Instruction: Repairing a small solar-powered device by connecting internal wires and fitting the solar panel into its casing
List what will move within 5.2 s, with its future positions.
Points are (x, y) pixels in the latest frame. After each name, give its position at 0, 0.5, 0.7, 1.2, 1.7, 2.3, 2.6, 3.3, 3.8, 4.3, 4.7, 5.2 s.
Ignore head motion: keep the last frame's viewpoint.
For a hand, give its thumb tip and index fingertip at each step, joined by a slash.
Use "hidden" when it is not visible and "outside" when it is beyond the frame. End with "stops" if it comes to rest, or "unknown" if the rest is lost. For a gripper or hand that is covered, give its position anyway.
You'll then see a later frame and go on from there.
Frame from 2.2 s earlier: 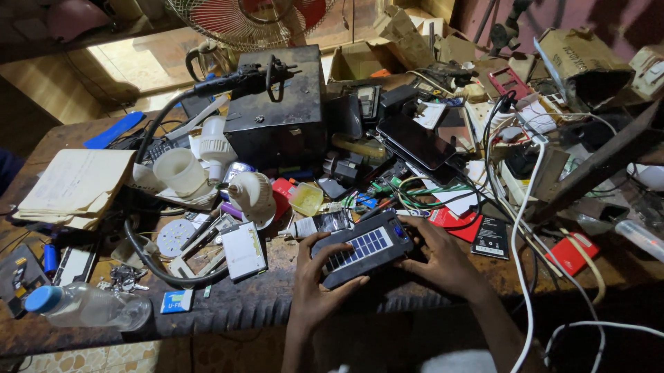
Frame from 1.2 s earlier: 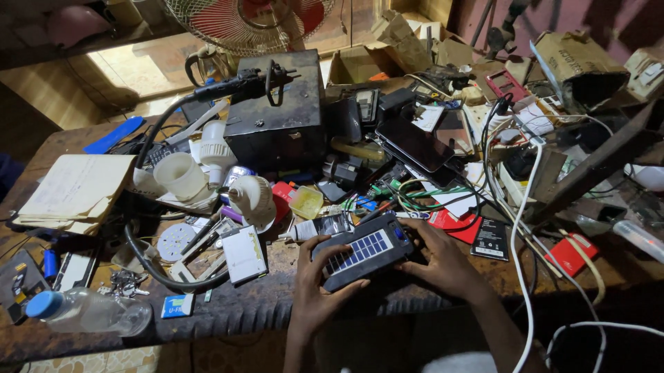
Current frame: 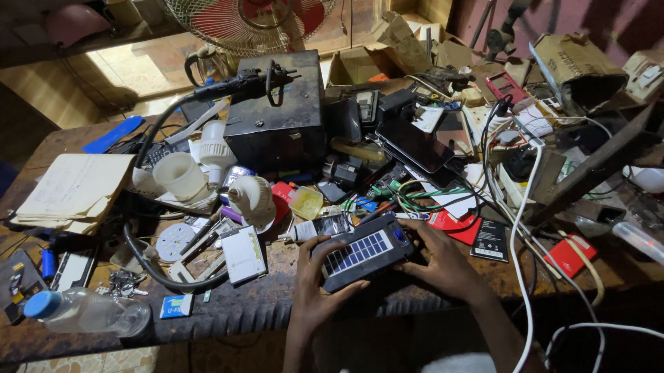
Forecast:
left hand: (364, 281)/(345, 245) (363, 281)/(326, 230) (364, 282)/(328, 229) (364, 281)/(331, 231) (364, 282)/(332, 231) (364, 281)/(332, 232) (364, 281)/(332, 231) (364, 281)/(332, 231) (365, 281)/(333, 232) (365, 281)/(333, 233) (366, 284)/(334, 232) (366, 284)/(338, 238)
right hand: (395, 268)/(398, 223) (395, 268)/(398, 224) (396, 268)/(399, 223) (398, 267)/(398, 223) (396, 267)/(398, 222) (396, 268)/(398, 222) (395, 268)/(398, 223) (396, 267)/(398, 221) (395, 268)/(397, 223) (399, 260)/(400, 220) (401, 244)/(391, 228) (411, 241)/(400, 236)

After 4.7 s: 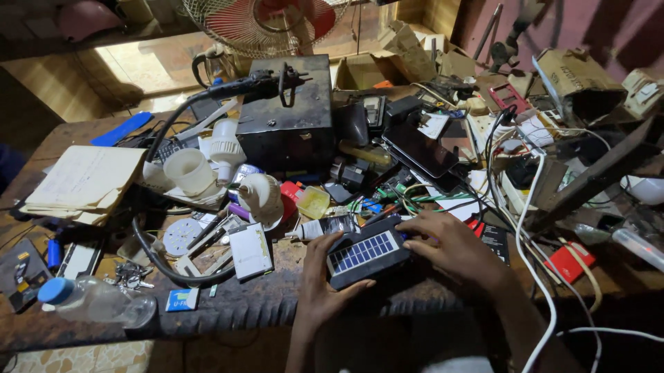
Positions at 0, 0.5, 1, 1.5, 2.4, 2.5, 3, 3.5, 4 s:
right hand: (406, 245)/(396, 229) (415, 242)/(404, 238) (410, 236)/(403, 231) (409, 242)/(399, 231) (411, 237)/(408, 236) (410, 239)/(406, 235) (417, 240)/(408, 231) (411, 242)/(406, 232) (407, 242)/(399, 232)

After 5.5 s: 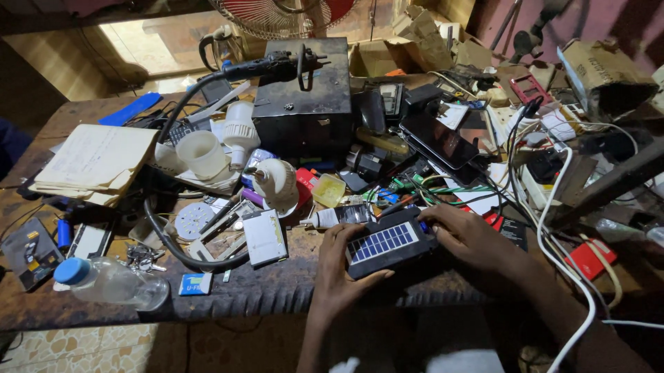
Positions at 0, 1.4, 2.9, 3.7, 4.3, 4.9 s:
left hand: (389, 272)/(364, 227) (388, 274)/(365, 231) (389, 273)/(364, 230) (390, 274)/(366, 230) (392, 275)/(366, 229) (376, 257)/(364, 232)
right hand: (438, 228)/(418, 220) (413, 243)/(413, 220) (426, 237)/(418, 224) (437, 225)/(437, 220) (440, 240)/(441, 231) (438, 243)/(444, 231)

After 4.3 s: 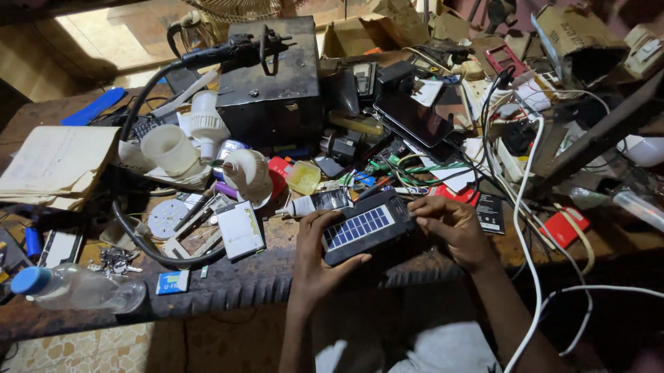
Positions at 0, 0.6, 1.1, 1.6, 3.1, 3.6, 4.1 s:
black device with small solar panel: (366, 228) (361, 227) (354, 231) (355, 227) (355, 242) stops
left hand: (367, 259)/(339, 214) (348, 242)/(336, 217) (385, 211)/(377, 217) (378, 215)/(377, 213) (385, 222)/(378, 221) (388, 224)/(382, 223) (390, 227)/(385, 224)
right hand: (417, 220)/(417, 211) (414, 223)/(420, 210) (403, 217)/(407, 198) (407, 200)/(403, 187) (392, 219)/(384, 208) (393, 216)/(394, 208) (393, 214)/(394, 207)

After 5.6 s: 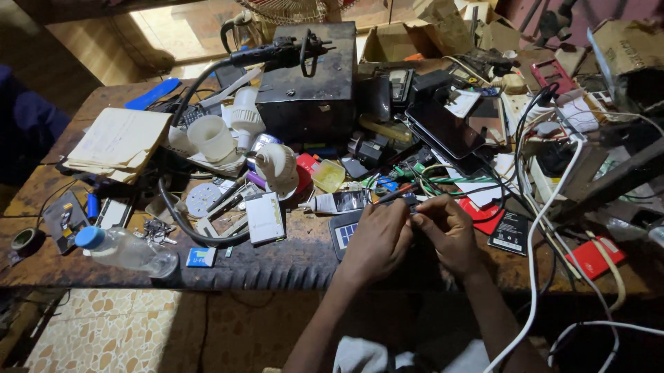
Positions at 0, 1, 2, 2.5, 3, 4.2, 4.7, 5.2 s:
left hand: (411, 227)/(407, 225) (413, 220)/(409, 222) (414, 230)/(407, 220) (409, 225)/(405, 218) (406, 218)/(404, 216) (411, 217)/(413, 213) (412, 218)/(406, 213) (380, 250)/(356, 208)
right hand: (415, 216)/(418, 209) (419, 214)/(420, 208) (417, 214)/(418, 210) (427, 210)/(427, 207) (429, 228)/(428, 216) (440, 208)/(441, 201) (438, 216)/(437, 208) (438, 212)/(440, 217)

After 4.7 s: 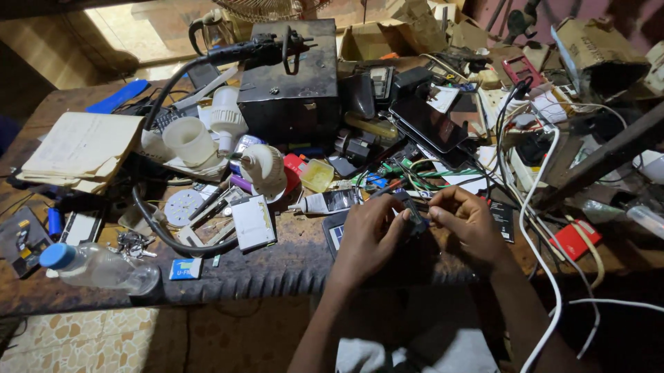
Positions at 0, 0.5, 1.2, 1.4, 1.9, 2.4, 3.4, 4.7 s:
black device with small solar panel: (371, 230) (376, 230) (372, 242) (373, 241) (374, 240) (373, 238) (371, 240) (387, 234)
left hand: (411, 214)/(403, 209) (380, 249)/(352, 208) (369, 270)/(342, 224) (369, 269)/(341, 223) (370, 269)/(343, 221) (370, 268)/(345, 219) (370, 269)/(345, 223) (394, 262)/(361, 227)
right hand: (431, 210)/(430, 202) (431, 207)/(434, 211) (412, 210)/(418, 217) (410, 208)/(416, 217) (412, 209)/(416, 213) (420, 221)/(412, 217) (403, 240)/(405, 216) (412, 225)/(411, 203)

